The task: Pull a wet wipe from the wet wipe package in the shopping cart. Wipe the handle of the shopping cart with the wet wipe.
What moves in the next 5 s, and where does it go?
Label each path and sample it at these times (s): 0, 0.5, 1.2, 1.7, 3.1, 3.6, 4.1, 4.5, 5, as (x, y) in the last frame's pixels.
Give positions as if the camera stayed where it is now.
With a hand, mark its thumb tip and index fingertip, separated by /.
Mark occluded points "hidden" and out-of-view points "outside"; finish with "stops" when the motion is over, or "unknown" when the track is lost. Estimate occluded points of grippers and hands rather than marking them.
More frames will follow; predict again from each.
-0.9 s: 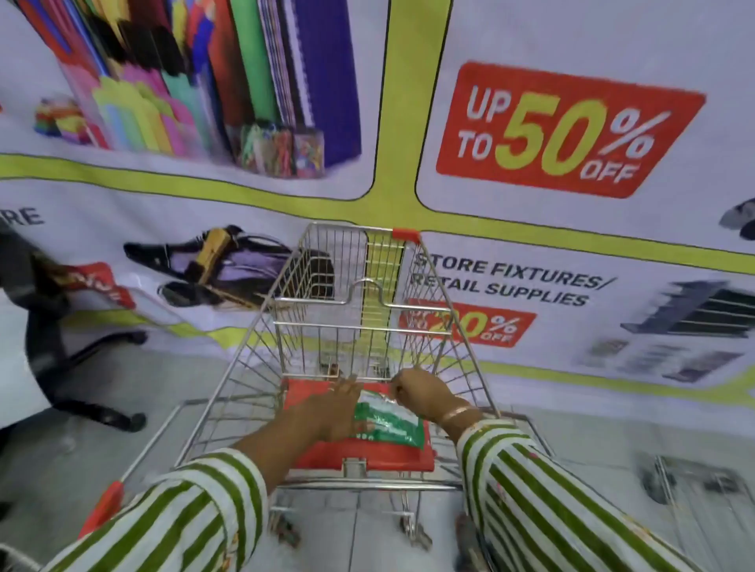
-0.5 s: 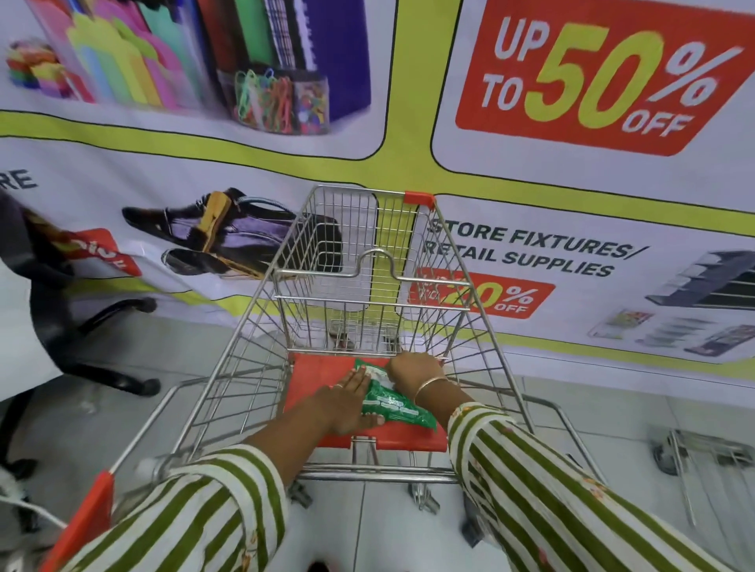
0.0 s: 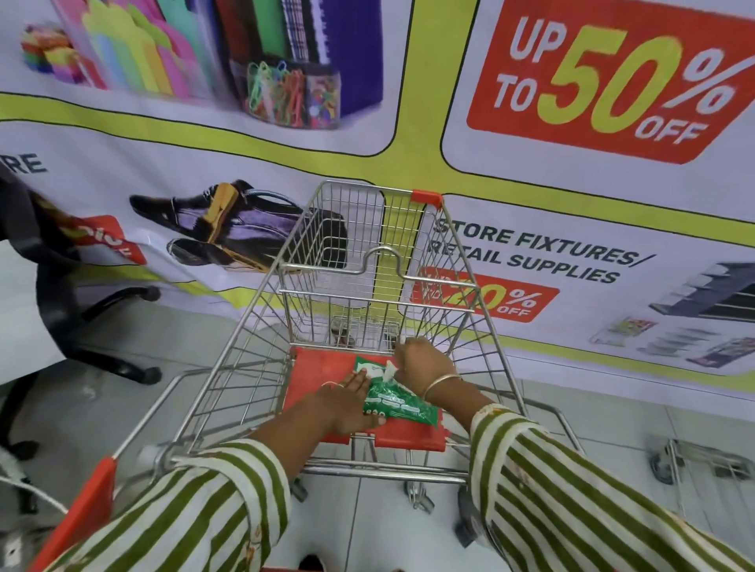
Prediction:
white wet wipe: (388, 370) (416, 408) outside outside outside outside outside outside outside
metal shopping cart with red handle: (363, 339) (363, 339) (362, 360) stops
left hand: (384, 419)/(369, 373) (360, 373)/(341, 327) (262, 554)/(256, 503) (256, 549)/(256, 511) (258, 555)/(260, 512) (258, 556)/(260, 512) (258, 557)/(259, 517) (259, 558)/(262, 517) (256, 556)/(262, 512)
right hand: (402, 366)/(402, 370) (422, 406)/(424, 390) outside outside outside/(375, 568) outside outside outside outside

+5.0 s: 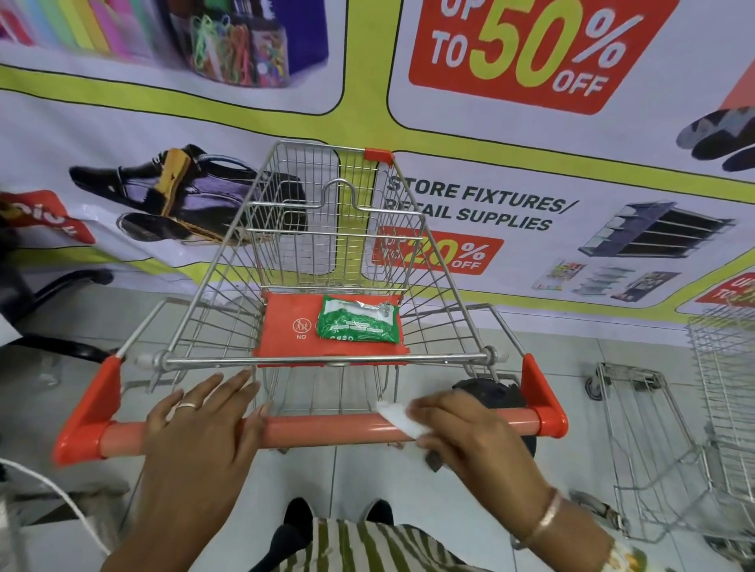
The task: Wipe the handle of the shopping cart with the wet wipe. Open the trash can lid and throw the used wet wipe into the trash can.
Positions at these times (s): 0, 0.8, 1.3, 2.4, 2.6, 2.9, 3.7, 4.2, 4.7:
white wet wipe: (400, 419) (277, 427) (238, 420) (279, 423) (408, 414) (324, 426) (740, 419) (589, 409) (520, 393)
metal shopping cart with red handle: (330, 291) (328, 295) (309, 295) (328, 304) (345, 305) (365, 308) (371, 298) (408, 285) (413, 274)
left hand: (253, 410)/(253, 392) (247, 410)/(241, 395) (223, 417)/(215, 400) (226, 417)/(219, 400) (225, 416)/(219, 399) (223, 418)/(217, 403) (585, 443)/(574, 398) (589, 452)/(563, 425) (588, 453)/(559, 429)
right hand: (403, 437)/(391, 416) (312, 454)/(289, 422) (278, 453)/(237, 430) (344, 451)/(300, 425) (461, 472)/(413, 423) (362, 466)/(324, 434) outside/(750, 410) (594, 413)/(596, 410) (533, 405)/(532, 399)

